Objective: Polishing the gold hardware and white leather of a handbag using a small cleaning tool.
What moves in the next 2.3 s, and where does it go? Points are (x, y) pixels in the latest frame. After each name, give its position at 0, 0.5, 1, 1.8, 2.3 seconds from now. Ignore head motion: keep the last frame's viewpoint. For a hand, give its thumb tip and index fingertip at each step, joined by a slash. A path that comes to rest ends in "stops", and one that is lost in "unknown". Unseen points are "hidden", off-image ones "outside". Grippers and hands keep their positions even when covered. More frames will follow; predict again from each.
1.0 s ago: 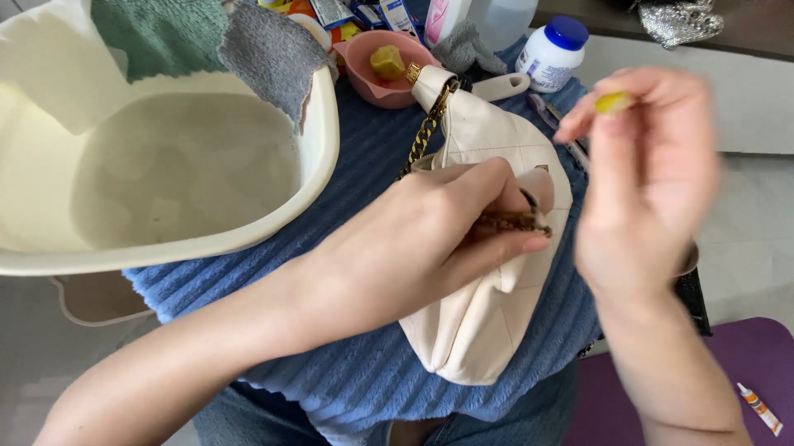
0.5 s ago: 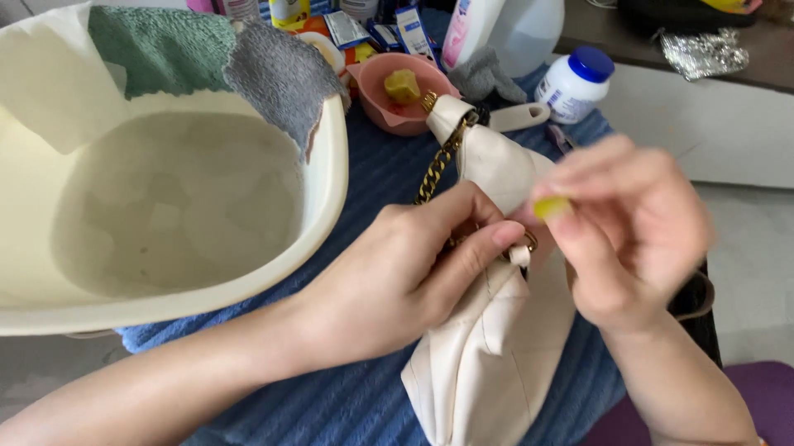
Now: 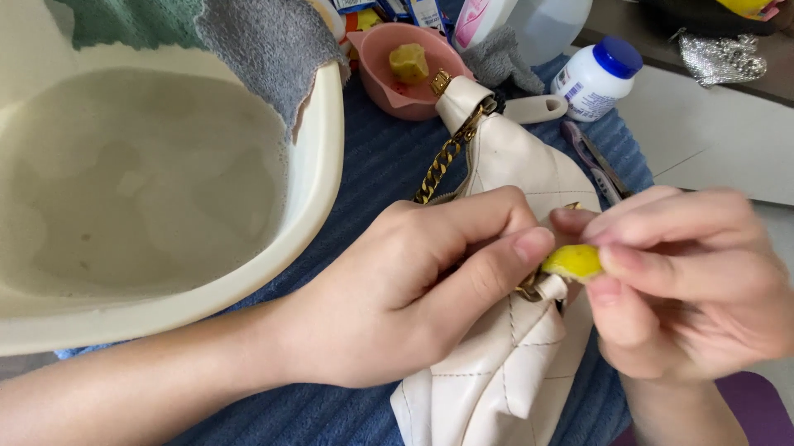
left hand: (536, 237)/(497, 288) (540, 235)/(491, 288) (543, 243)/(498, 288) (547, 253)/(501, 293) (547, 248)/(506, 292)
right hand: (605, 270)/(610, 259) (591, 266)/(590, 244) (589, 248)/(603, 241) (600, 263)/(614, 260) (594, 244)/(604, 236)

